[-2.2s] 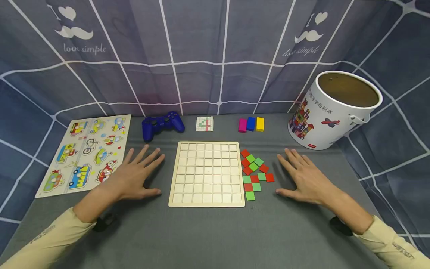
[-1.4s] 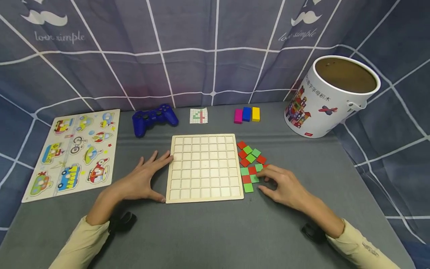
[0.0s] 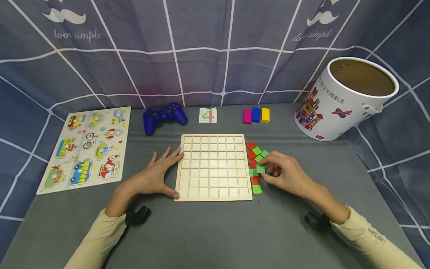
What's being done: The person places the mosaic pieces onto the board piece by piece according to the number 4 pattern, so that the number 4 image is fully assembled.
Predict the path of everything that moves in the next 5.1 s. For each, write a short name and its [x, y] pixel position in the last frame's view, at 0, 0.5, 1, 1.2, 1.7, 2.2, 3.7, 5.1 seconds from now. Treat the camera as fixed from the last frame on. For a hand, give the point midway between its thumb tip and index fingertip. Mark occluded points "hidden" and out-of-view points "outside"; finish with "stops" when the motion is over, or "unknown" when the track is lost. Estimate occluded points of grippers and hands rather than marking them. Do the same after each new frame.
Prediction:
green square mosaic tile: [261, 170] [240, 152] [227, 142] [223, 141] stops
green square mosaic tile: [257, 151] [257, 151] [257, 151] [257, 151] [257, 151] [257, 151] [250, 144] [213, 147]
right hand: [260, 172] [239, 154] [225, 144] [221, 141] [224, 136] [258, 148] [249, 146] [212, 149]

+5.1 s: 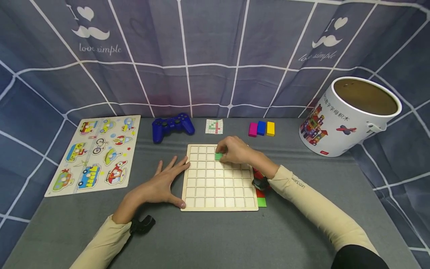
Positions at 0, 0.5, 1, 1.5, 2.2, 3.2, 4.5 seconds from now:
green square mosaic tile: [267, 165] [267, 165] [267, 165] [262, 163] [263, 160] [216, 161] [210, 165]
right hand: [217, 159] [241, 159] [266, 163] [263, 163] [261, 163] [215, 163] [240, 163]

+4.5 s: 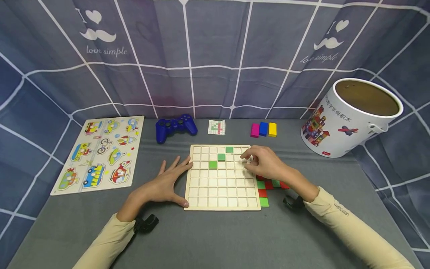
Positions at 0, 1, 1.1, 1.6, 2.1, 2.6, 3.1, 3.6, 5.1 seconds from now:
green square mosaic tile: hidden [268, 170] [269, 170] [266, 164] [237, 170] [217, 174] [205, 174] stops
right hand: [242, 163] [265, 173] [266, 173] [265, 168] [236, 173] [215, 178] [203, 177] [203, 176] [273, 185]

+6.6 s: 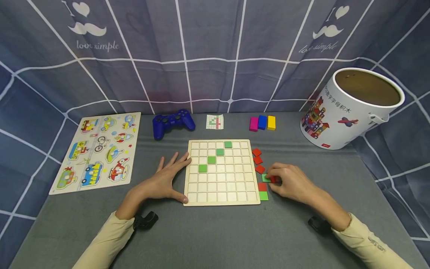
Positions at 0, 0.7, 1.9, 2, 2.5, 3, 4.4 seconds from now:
green square mosaic tile: [266, 178] [254, 175] [202, 179] stops
green square mosaic tile: [263, 196] [263, 196] [263, 196] [263, 196] [263, 196] [263, 196] [253, 186]
right hand: [268, 183] [253, 178] [201, 182] [200, 182] [229, 181] [260, 201] [253, 189]

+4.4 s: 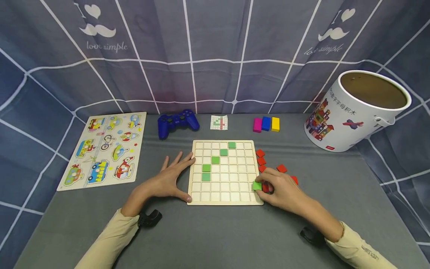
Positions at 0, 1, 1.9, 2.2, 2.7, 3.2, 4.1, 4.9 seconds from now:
green square mosaic tile: [257, 186] [217, 177] stops
green square mosaic tile: [285, 178] [285, 178] [285, 178] [285, 178] [285, 178] [285, 178] [245, 176] [225, 177]
right hand: [256, 190] [215, 180] [243, 178] [265, 179] [287, 182] [285, 181] [244, 179] [223, 181]

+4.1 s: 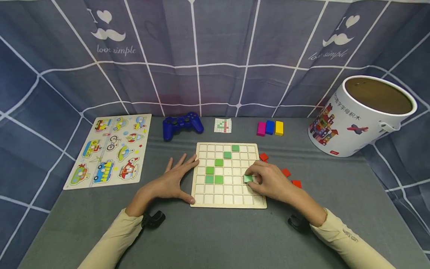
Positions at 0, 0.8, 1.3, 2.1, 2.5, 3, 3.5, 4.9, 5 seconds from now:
green square mosaic tile: [248, 179] [228, 179] stops
red square mosaic tile: [264, 157] [264, 157] [264, 156] [264, 156] [263, 152] [246, 153] [237, 155] stops
right hand: [247, 182] [226, 183] [246, 164] [262, 156] [261, 154] [244, 155] [234, 157] [266, 166] [266, 165]

